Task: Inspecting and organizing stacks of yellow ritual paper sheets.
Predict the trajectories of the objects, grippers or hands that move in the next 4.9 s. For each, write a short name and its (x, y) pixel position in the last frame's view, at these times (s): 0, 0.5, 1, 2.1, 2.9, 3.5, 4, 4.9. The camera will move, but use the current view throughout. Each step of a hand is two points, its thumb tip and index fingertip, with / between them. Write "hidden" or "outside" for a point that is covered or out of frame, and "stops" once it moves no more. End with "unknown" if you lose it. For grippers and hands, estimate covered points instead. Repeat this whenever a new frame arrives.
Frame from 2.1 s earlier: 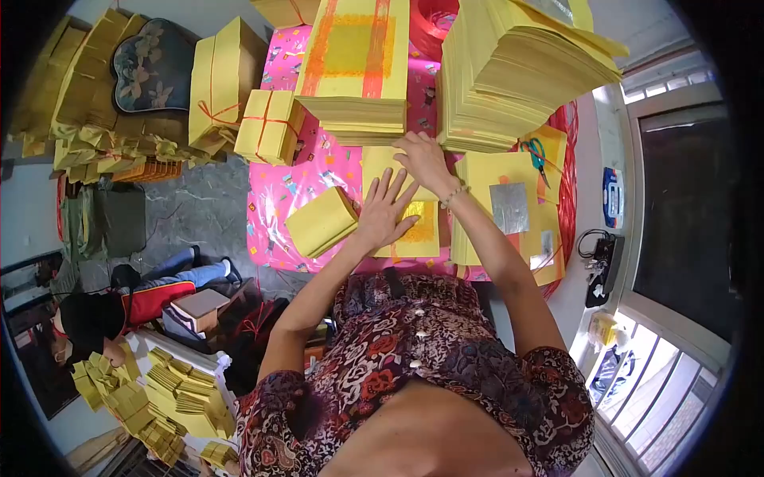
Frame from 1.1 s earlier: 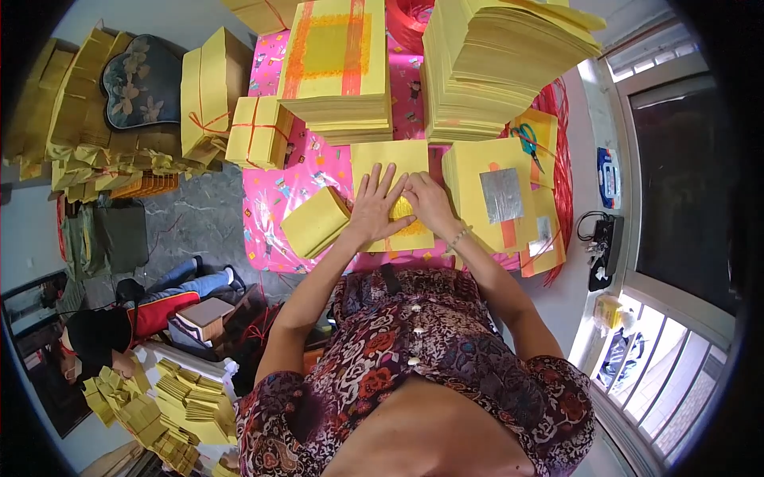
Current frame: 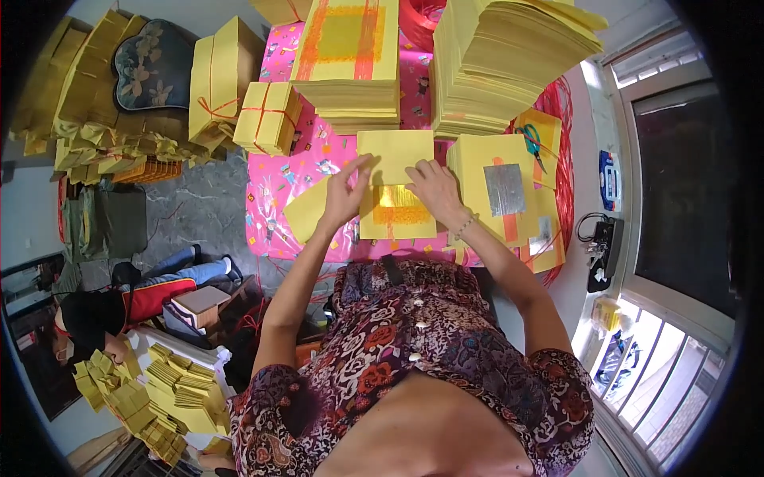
yellow ritual paper with gold foil: (395, 157) (394, 152) (317, 189) (315, 201) stops
yellow ritual paper with gold foil: (398, 207) (398, 207) (398, 207) (398, 207) (392, 186) (392, 180) (385, 156) (385, 146)
left hand: (370, 174)/(369, 158) (370, 163)/(360, 161) (300, 215)/(299, 208) (299, 225)/(277, 221) (377, 230)/(377, 225) (374, 220)/(371, 218) (388, 209)/(386, 184) unknown
right hand: (410, 187)/(411, 173) (411, 181)/(411, 174) (425, 204)/(423, 197) (418, 239)/(418, 226) (415, 224)/(418, 223) (412, 224)/(416, 218) (414, 161)/(418, 157) (391, 142)/(391, 132)

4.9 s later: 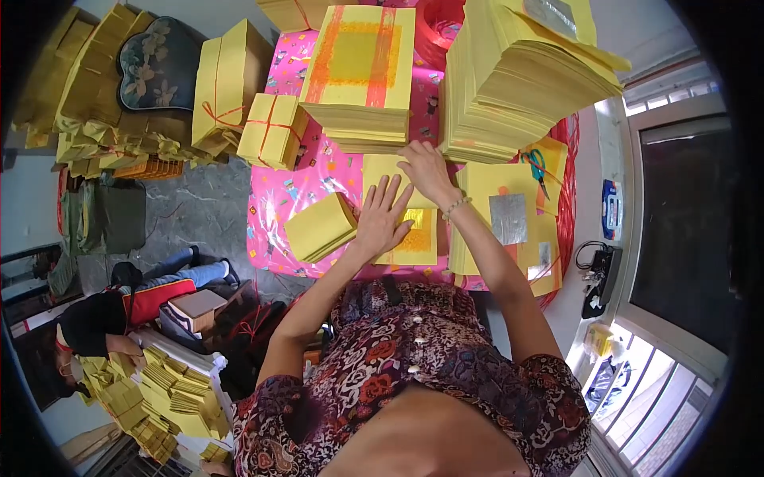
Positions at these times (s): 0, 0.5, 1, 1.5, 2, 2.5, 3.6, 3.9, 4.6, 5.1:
yellow ritual paper with gold foil: (399, 181) (399, 181) (400, 181) (401, 181) (401, 181) (402, 181) (317, 210) (321, 221) stops
right hand: (401, 165)/(401, 155) (401, 166)/(399, 156) (411, 184)/(414, 179) (413, 207)/(417, 204) (407, 207)/(415, 204) (408, 209)/(411, 195) (411, 231)/(410, 223) (416, 235)/(414, 228) (419, 255)/(419, 244) (418, 263)/(418, 249)

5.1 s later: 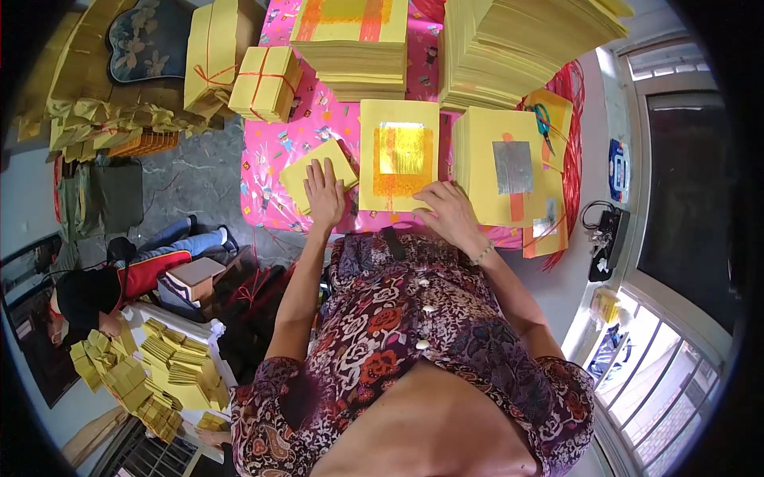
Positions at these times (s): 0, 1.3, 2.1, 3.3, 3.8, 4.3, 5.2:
yellow ritual paper with gold foil: (399, 155) (406, 154) (405, 121) (403, 117) (403, 115) (407, 110) (412, 108)
left hand: (340, 179)/(325, 157) (381, 200)/(380, 196) (416, 181)/(418, 148) unknown
right hand: (419, 212)/(420, 197) (419, 198)/(423, 199) (423, 116)/(429, 117) (399, 115)/(398, 104) (399, 116)/(398, 104) (419, 108)/(420, 95) (421, 155)/(425, 146)

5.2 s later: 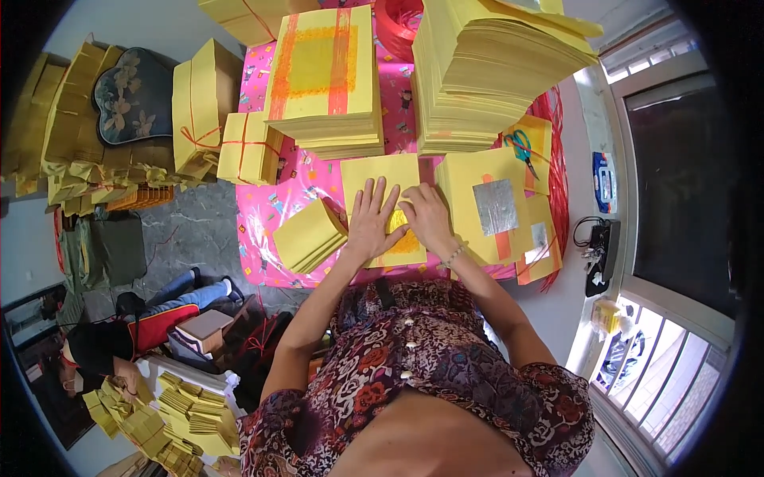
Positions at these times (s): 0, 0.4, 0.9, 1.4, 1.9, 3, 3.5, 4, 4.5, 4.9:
yellow ritual paper with gold foil: (382, 182) (382, 182) (381, 184) (379, 185) (378, 186) (304, 231) stops
right hand: (406, 204)/(408, 195) (410, 198)/(416, 182) (397, 208)/(399, 203) (396, 205)/(399, 201) (396, 210)/(392, 194) (413, 231)/(408, 225) (413, 238)/(409, 231) (406, 262)/(405, 245) (407, 256)/(408, 251) (407, 251)/(410, 249)

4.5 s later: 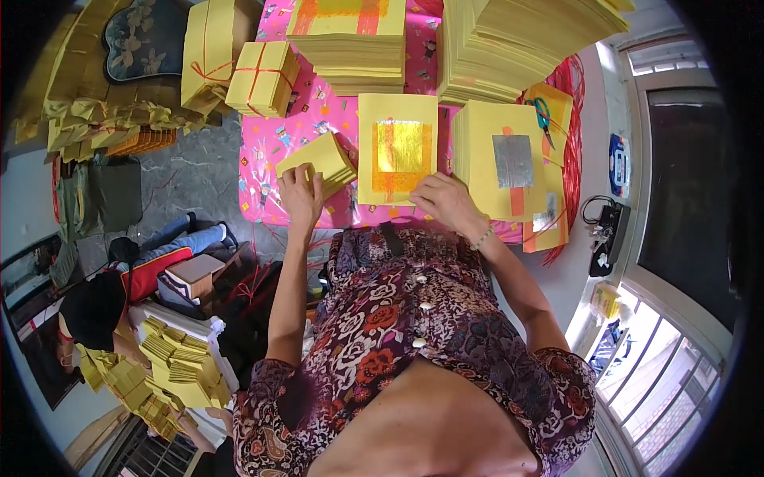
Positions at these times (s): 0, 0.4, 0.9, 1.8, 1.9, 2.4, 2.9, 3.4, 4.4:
yellow ritual paper with gold foil: (398, 149) (399, 149) (399, 147) (398, 144) (398, 143) (398, 118) stops
left hand: (317, 175)/(305, 165) (341, 176)/(334, 165) (376, 195)/(373, 190) (375, 190)/(372, 187) (376, 187)/(373, 184) (408, 181)/(409, 147) unknown
right hand: (416, 202)/(418, 197) (417, 196)/(420, 194) (416, 194)/(420, 193) (415, 197)/(418, 192) (416, 194)/(418, 187) (418, 112)/(420, 110) (410, 104)/(410, 96) (395, 107)/(394, 97) (410, 141)/(414, 137)

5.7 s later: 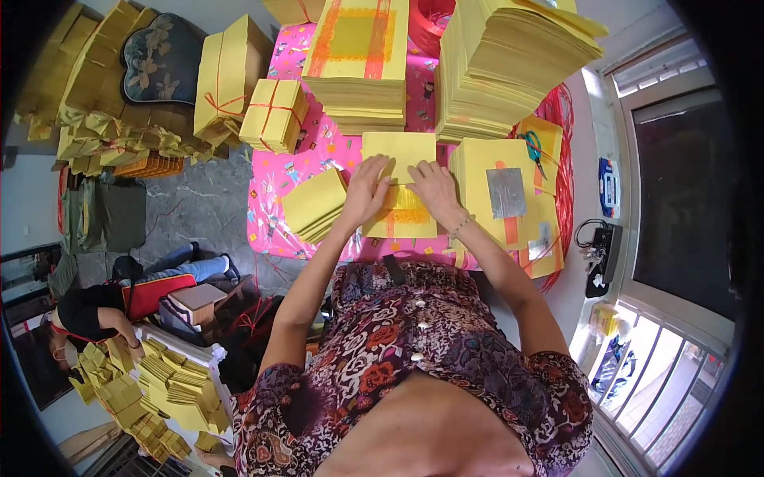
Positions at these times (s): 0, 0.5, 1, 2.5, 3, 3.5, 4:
yellow ritual paper with gold foil: (399, 157) (397, 152) (307, 183) (316, 198) stops
yellow ritual paper with gold foil: (400, 210) (400, 210) (400, 210) (400, 210) (401, 186) (406, 185) (407, 182)
left hand: (388, 180)/(384, 158) (372, 162)/(351, 143) (295, 203)/(276, 188) (312, 216)/(312, 206) (386, 239)/(386, 225) (384, 226)/(385, 222) (384, 226)/(383, 227)
right hand: (411, 185)/(412, 171) (411, 181)/(410, 169) (340, 200)/(330, 192) (413, 237)/(417, 224) (418, 232)/(421, 228) (415, 226)/(420, 227) (414, 227)/(420, 228)

